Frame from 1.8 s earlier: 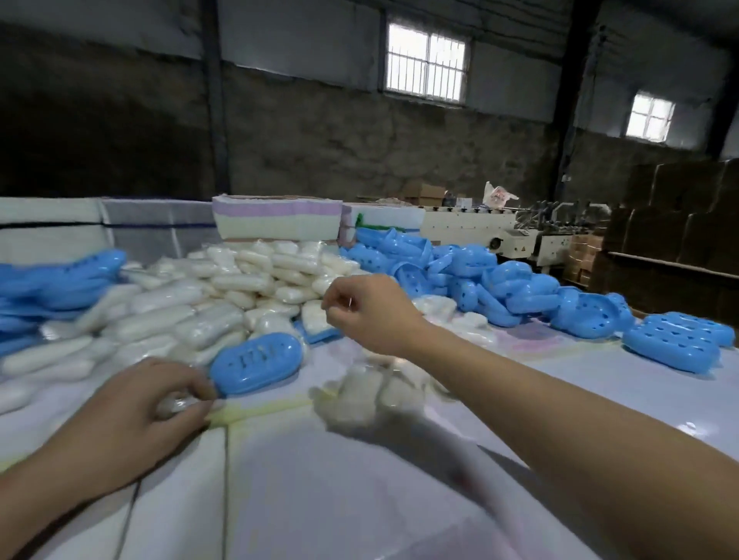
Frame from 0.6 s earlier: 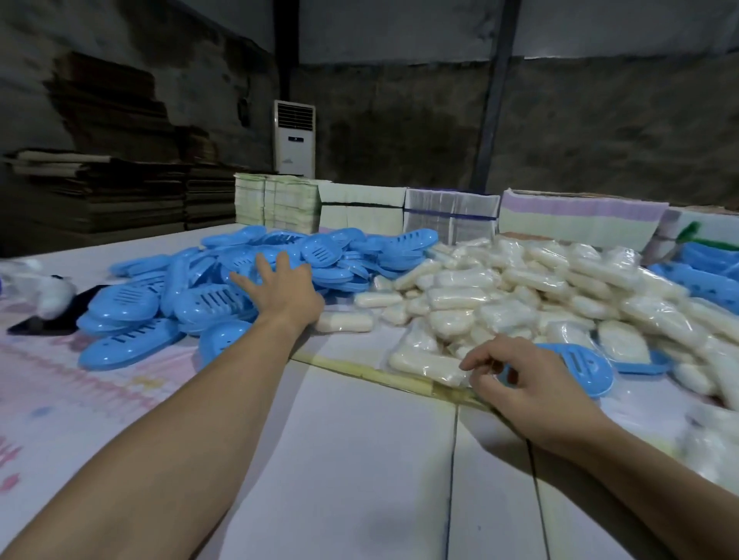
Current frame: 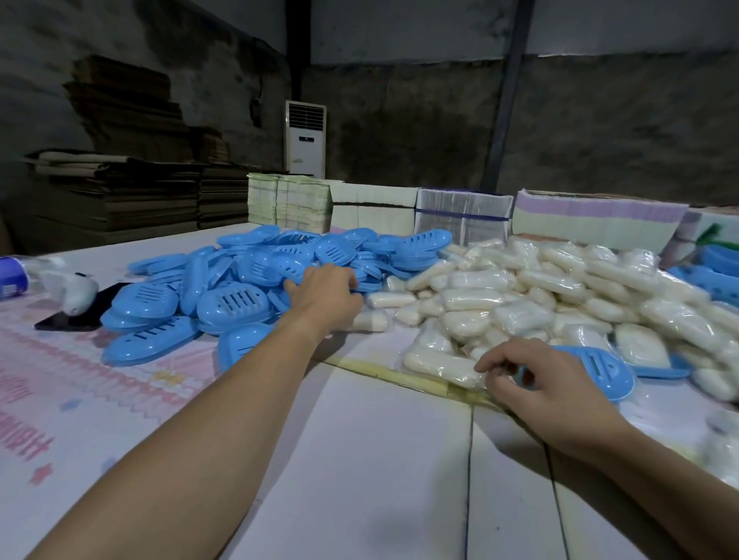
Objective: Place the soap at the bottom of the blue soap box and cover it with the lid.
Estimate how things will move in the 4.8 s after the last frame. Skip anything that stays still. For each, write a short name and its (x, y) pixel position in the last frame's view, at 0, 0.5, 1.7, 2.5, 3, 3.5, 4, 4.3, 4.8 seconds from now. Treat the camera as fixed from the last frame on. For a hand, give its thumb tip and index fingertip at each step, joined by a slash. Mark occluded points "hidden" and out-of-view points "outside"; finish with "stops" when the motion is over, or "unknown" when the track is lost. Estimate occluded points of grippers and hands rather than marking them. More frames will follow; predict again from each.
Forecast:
blue slotted soap box base: hidden hidden (560, 429) (585, 448) (646, 492) outside (629, 455) (626, 458) (630, 477)
wrapped white soap bar: hidden hidden hidden (599, 332) (597, 351) (659, 329) (613, 376) (603, 395) (619, 449)
left hand: (352, 293)/(355, 288) (340, 295)/(334, 283) (570, 450)/(581, 402) (556, 459)/(554, 417) (583, 483)/(596, 410) (659, 554)/(692, 518) (581, 455)/(566, 449) (603, 479)/(555, 451) (585, 441)/(563, 406)
right hand: (486, 377)/(475, 377) (486, 377)/(474, 377) (627, 315)/(610, 302) (577, 348)/(608, 307) (587, 375)/(571, 309) (644, 319)/(660, 260) (595, 375)/(597, 313) (596, 407)/(568, 349) (603, 450)/(553, 407)

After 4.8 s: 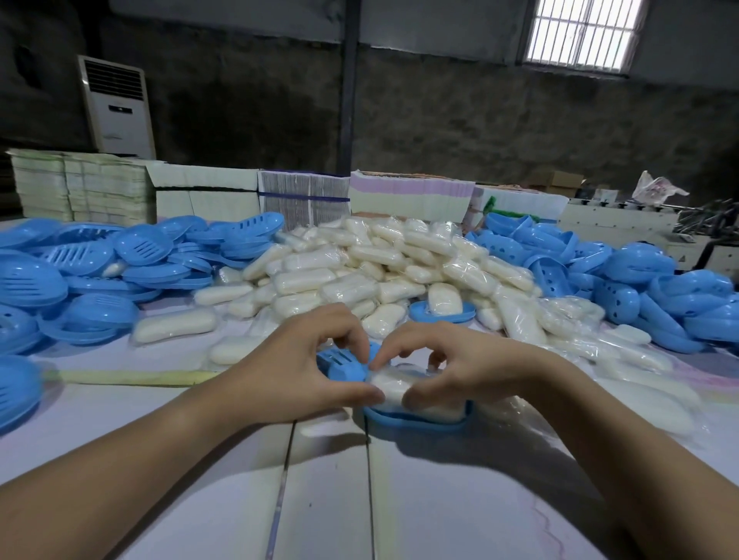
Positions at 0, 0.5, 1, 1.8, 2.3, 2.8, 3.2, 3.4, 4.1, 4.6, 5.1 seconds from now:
blue slotted soap box base: (418, 413) (419, 418) (421, 423) (424, 424) (429, 423) (437, 425) (431, 427) (431, 428) (428, 428) (429, 428) (431, 434)
wrapped white soap bar: (416, 391) (419, 394) (423, 397) (426, 398) (430, 395) (437, 400) (432, 400) (431, 401) (430, 401) (430, 401) (432, 408)
blue soap box lid with heart holes: hidden hidden hidden hidden hidden (547, 265) (466, 247) (404, 281) (411, 344) stops
shallow blue soap tray: (442, 314) (442, 314) (425, 314) (427, 351) stops
left hand: (383, 395)/(369, 367) (388, 401)/(389, 371) (395, 410)/(390, 377) (394, 408)/(388, 378) (405, 419)/(392, 376) (408, 425)/(395, 383) (404, 424)/(398, 384) (403, 419)/(396, 376) (402, 411)/(398, 373) (401, 410)/(396, 370) (405, 417)/(396, 384)
right hand: (403, 396)/(367, 369) (414, 403)/(387, 376) (441, 322)/(421, 301) (459, 283)/(449, 276) (540, 288)/(549, 292) (546, 285)/(535, 280) (484, 235)/(479, 218) (439, 258)/(429, 240) (419, 368)/(401, 302) (417, 368)/(401, 300) (415, 377)/(398, 315)

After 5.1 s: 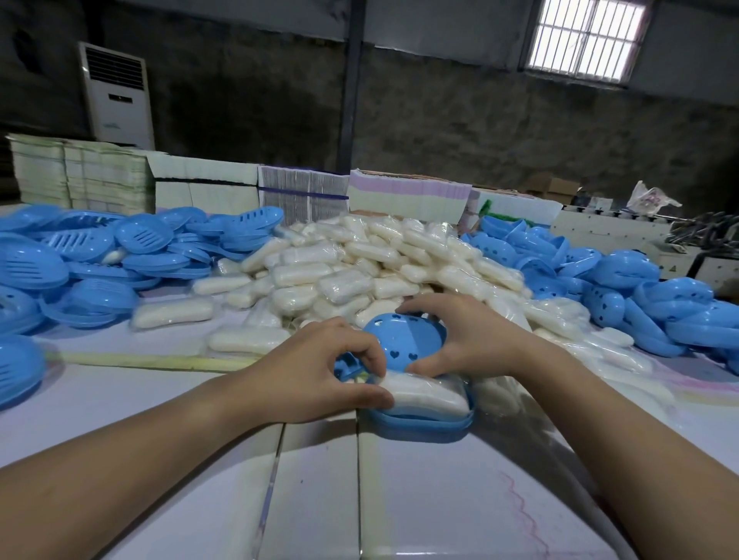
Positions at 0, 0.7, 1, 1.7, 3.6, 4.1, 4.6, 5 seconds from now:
blue slotted soap box base: (418, 420) (414, 410) (415, 401) (405, 383) hidden hidden outside hidden
wrapped white soap bar: (420, 396) (415, 385) (413, 379) (378, 373) hidden hidden hidden hidden
blue soap box lid with heart holes: (404, 342) (401, 330) (409, 327) (410, 355) hidden hidden outside hidden
left hand: (394, 403)/(387, 372) (394, 395)/(384, 361) (395, 388)/(378, 360) (378, 393)/(373, 341) unknown
right hand: (405, 367)/(391, 308) (400, 352)/(393, 294) (403, 352)/(402, 297) (421, 381)/(394, 329) unknown

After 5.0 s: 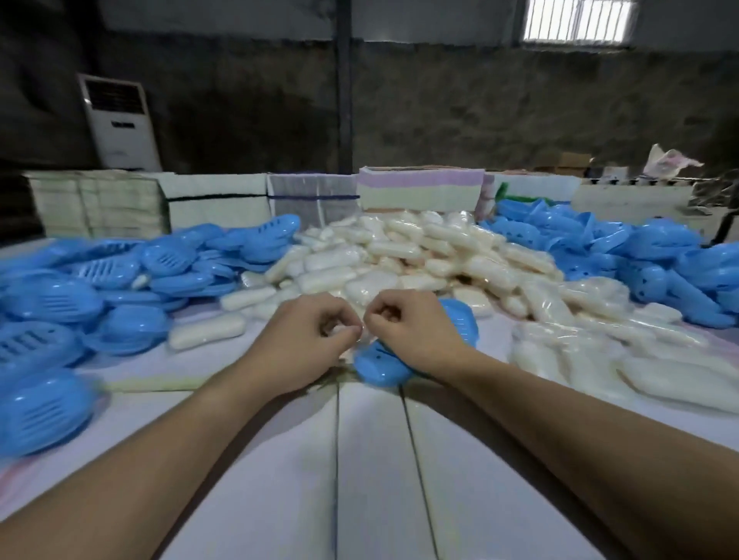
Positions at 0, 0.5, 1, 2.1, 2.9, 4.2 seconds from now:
blue slotted soap box base: hidden hidden hidden (344, 340) (411, 384) (410, 406)
wrapped white soap bar: hidden hidden hidden (400, 282) (403, 283) (400, 382)
left hand: (355, 330)/(363, 334) (234, 301)/(236, 287) (162, 308)/(181, 290) (353, 363)/(363, 343) (427, 406)/(418, 326) (399, 414)/(389, 367)
right hand: (371, 323)/(362, 328) (347, 343)/(341, 355) (350, 343)/(342, 354) (412, 301)/(381, 260) (401, 302)/(397, 265) (436, 386)/(413, 360)

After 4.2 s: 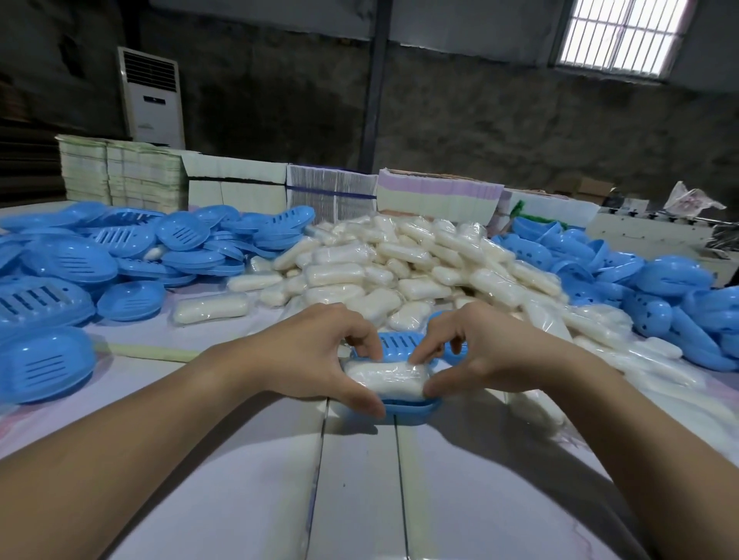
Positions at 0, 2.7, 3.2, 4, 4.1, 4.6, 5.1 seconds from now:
blue slotted soap box base: (395, 404) (388, 395) (420, 394) (419, 396) stops
wrapped white soap bar: (388, 380) (384, 377) (416, 376) (412, 377) (409, 378) hidden hidden
blue soap box lid with heart holes: hidden (697, 277) (448, 269) (439, 348) (434, 349) (413, 371) (418, 374)
left hand: (383, 410)/(379, 365) (370, 403)/(373, 345) (408, 406)/(416, 369) (412, 407)/(401, 335) (414, 405)/(397, 330) (398, 414)/(406, 342) (398, 399)/(407, 357)
right hand: (423, 388)/(403, 360) (716, 320)/(692, 274) (460, 269)/(446, 219) (443, 366)/(427, 323) (443, 375)/(422, 323) (416, 394)/(394, 335) (425, 410)/(396, 341)

